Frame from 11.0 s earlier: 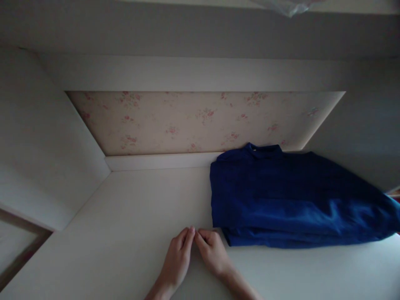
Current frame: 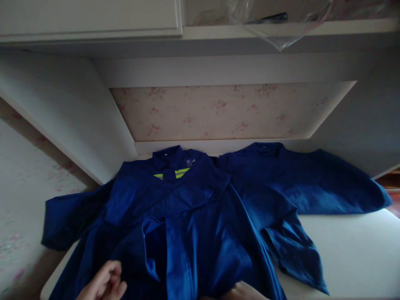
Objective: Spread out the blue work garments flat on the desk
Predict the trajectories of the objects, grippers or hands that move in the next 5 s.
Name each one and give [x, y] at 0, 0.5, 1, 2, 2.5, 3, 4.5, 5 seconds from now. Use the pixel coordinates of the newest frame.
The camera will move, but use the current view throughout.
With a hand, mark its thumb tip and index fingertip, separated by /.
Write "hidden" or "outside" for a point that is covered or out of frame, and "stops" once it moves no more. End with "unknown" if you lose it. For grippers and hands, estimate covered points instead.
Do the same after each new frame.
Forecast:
blue work jacket with split reflective stripe: hidden [174, 228] [180, 223] [179, 212] [191, 200] [192, 195] stops
blue work jacket with continuous reflective stripe: [300, 179] [300, 179] [300, 179] [300, 179] [300, 179] [300, 179] [256, 227] [223, 212]

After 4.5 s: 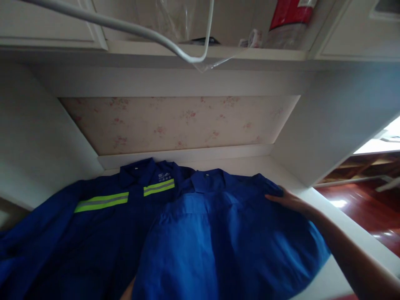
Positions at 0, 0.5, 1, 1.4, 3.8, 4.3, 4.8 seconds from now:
blue work jacket with continuous reflective stripe: [225, 242] [184, 231] [126, 217] [131, 237] [141, 257] [130, 254] [135, 231]

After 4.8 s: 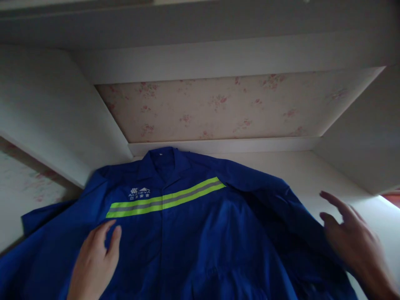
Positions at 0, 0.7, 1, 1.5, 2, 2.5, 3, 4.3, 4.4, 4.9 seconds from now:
left hand: [122, 223]/[117, 213] [143, 182]/[140, 176] [144, 180]/[141, 176] [202, 192]/[194, 201] stops
right hand: [315, 206]/[312, 188] [208, 222]/[209, 204] [209, 221]/[209, 205] [223, 188]/[220, 193] [218, 191]/[218, 196] [220, 195]/[222, 196] stops

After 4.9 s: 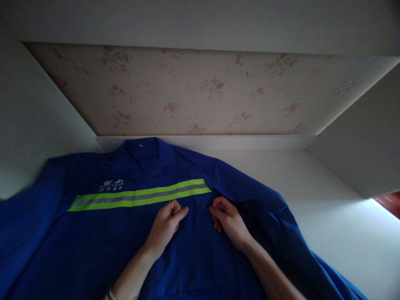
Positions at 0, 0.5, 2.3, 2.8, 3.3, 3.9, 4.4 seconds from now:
blue work jacket with continuous reflective stripe: [138, 235] [138, 235] [138, 235] [175, 242] [225, 252] [214, 225] [210, 233]
left hand: [188, 206]/[175, 215] [190, 208]/[179, 218] outside unknown
right hand: [210, 207]/[212, 208] [210, 208]/[211, 208] [304, 220]/[291, 210] [230, 261]/[221, 260] [255, 251]/[244, 248] [343, 164]/[341, 168] [280, 268]/[274, 266]

